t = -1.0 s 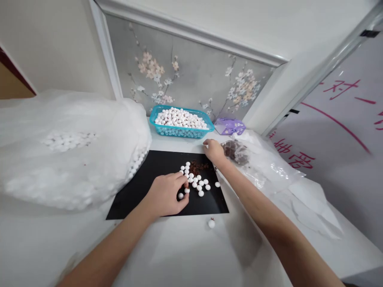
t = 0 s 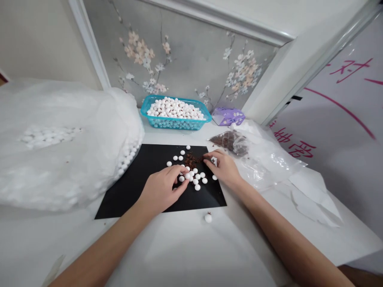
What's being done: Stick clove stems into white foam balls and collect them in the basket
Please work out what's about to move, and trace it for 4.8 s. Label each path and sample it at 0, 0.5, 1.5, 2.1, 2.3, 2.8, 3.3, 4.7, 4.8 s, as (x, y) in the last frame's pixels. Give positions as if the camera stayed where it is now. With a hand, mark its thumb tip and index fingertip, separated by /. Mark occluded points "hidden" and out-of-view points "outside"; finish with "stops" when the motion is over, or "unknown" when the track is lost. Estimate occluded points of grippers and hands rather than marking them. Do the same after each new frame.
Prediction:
white foam ball: (187, 176) (191, 187) (185, 187) (185, 187) (185, 187) (187, 187) hidden hidden hidden
left hand: (185, 179)/(186, 175) (189, 189)/(189, 188) (184, 188)/(185, 182) (182, 190)/(183, 184) (183, 189)/(183, 184) (185, 188)/(183, 185) (176, 177)/(180, 169) (186, 186)/(188, 184) (184, 188)/(185, 185)
right hand: (208, 160)/(205, 157) (208, 159)/(207, 161) (193, 185)/(189, 188) (198, 194)/(191, 192) (198, 195)/(190, 192) (207, 168)/(200, 166) (206, 163)/(201, 161) (199, 167)/(199, 168) (195, 175)/(195, 175)

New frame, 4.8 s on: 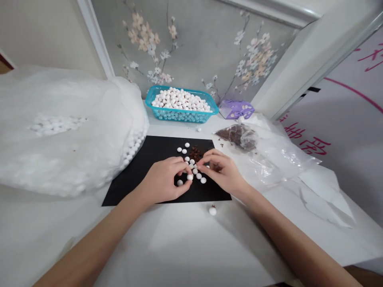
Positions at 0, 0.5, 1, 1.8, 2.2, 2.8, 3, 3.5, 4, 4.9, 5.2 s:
white foam ball: (190, 177) (187, 182) (187, 182) hidden hidden (179, 172) hidden hidden hidden hidden hidden
white foam ball: hidden hidden hidden hidden hidden hidden hidden (187, 159) (189, 179) (184, 175) (184, 175)
left hand: (188, 179)/(188, 177) (186, 184)/(184, 182) (187, 185)/(182, 183) (187, 185)/(183, 183) (188, 185)/(182, 183) (179, 175)/(180, 173) (185, 167)/(180, 156) (185, 163)/(186, 159) (187, 180)/(187, 181) (183, 177)/(182, 177) (183, 176)/(183, 175)
right hand: (199, 167)/(199, 167) (193, 177)/(190, 179) (194, 182)/(190, 184) (200, 186)/(191, 188) (201, 187)/(191, 187) (183, 150)/(185, 152) (186, 154)/(187, 156) (216, 147)/(215, 143) (212, 157)/(209, 157) (212, 154)/(211, 154) (205, 156)/(202, 156)

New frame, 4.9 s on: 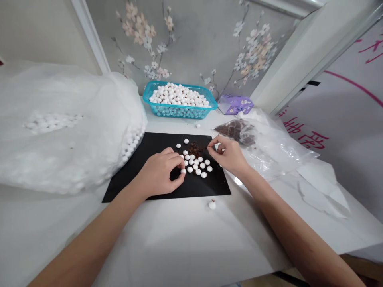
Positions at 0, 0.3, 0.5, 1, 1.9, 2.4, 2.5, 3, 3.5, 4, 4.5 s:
brown clove stem: hidden hidden hidden hidden hidden hidden (203, 153) (188, 170) (188, 171) (187, 172) hidden
right hand: (210, 150)/(210, 149) (204, 152)/(201, 152) (204, 151)/(201, 151) (202, 154)/(198, 154) (208, 154)/(202, 153) (207, 154)/(203, 156) (207, 153)/(205, 156) (193, 173)/(192, 178) (191, 172)/(191, 176) (188, 172)/(195, 170) (189, 171)/(198, 164)

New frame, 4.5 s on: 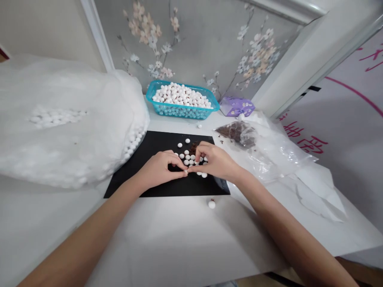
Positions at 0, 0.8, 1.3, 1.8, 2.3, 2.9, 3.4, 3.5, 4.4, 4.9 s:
white foam ball: (186, 171) (169, 175) stops
white foam ball: hidden (187, 153) (189, 156) (181, 146) (182, 146) (186, 149) (191, 154) (191, 154) (191, 156) (192, 153)
brown clove stem: hidden hidden hidden hidden (204, 154) (200, 147) (195, 152) (194, 152) (193, 154) (197, 150)
left hand: (187, 174)/(187, 172) (184, 156)/(185, 144) (189, 159)/(188, 157) (184, 148)/(182, 145) (183, 147)/(182, 144) (187, 150)/(186, 146) (192, 156)/(192, 154) (191, 156)/(191, 153) (190, 158)/(190, 156) (191, 153)/(192, 153)
right hand: (190, 169)/(199, 163) (190, 154)/(190, 155) (202, 146)/(200, 148) (210, 150)/(207, 150) (207, 154)/(207, 155) (202, 144)/(202, 150) (197, 149)/(198, 155) (196, 149)/(197, 155) (195, 151)/(196, 157) (200, 151)/(199, 149)

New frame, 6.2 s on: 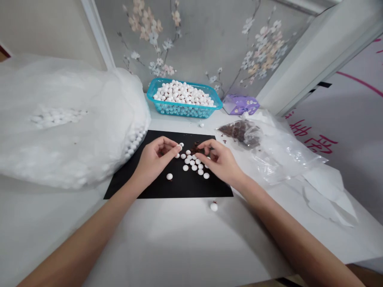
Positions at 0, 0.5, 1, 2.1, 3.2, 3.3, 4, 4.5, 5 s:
white foam ball: hidden (181, 145) (182, 150) (174, 149) (189, 152) stops
brown clove stem: hidden hidden hidden (207, 151) (196, 155) (197, 156) (196, 162) (191, 160) (191, 164)
left hand: (181, 148)/(178, 150) (173, 156)/(178, 152) (180, 153)/(186, 150) (175, 151)/(178, 148) (190, 154)/(191, 152) (191, 156)/(191, 153) (191, 156)/(190, 153) stops
right hand: (198, 155)/(199, 150) (208, 153)/(205, 150) (209, 152)/(207, 149) (209, 153)/(208, 154) (200, 158)/(199, 157) (200, 156)/(200, 157) (197, 159)/(199, 162) (195, 159)/(191, 163) (192, 168)/(192, 164)

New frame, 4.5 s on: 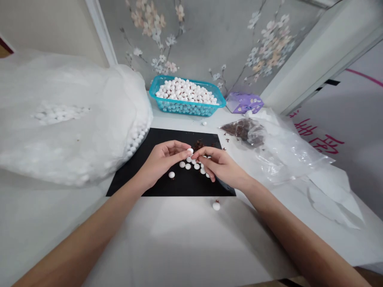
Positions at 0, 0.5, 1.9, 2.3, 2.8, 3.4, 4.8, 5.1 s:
brown clove stem: (193, 158) (194, 162) (200, 157) (199, 151) (196, 153) (196, 155) hidden hidden
right hand: (198, 157)/(194, 161) (195, 166)/(194, 162) (198, 161)/(205, 156) (202, 153)/(201, 153) (199, 152)/(198, 157) (200, 154)/(200, 156) (199, 157)/(198, 163) (199, 162)/(193, 158)

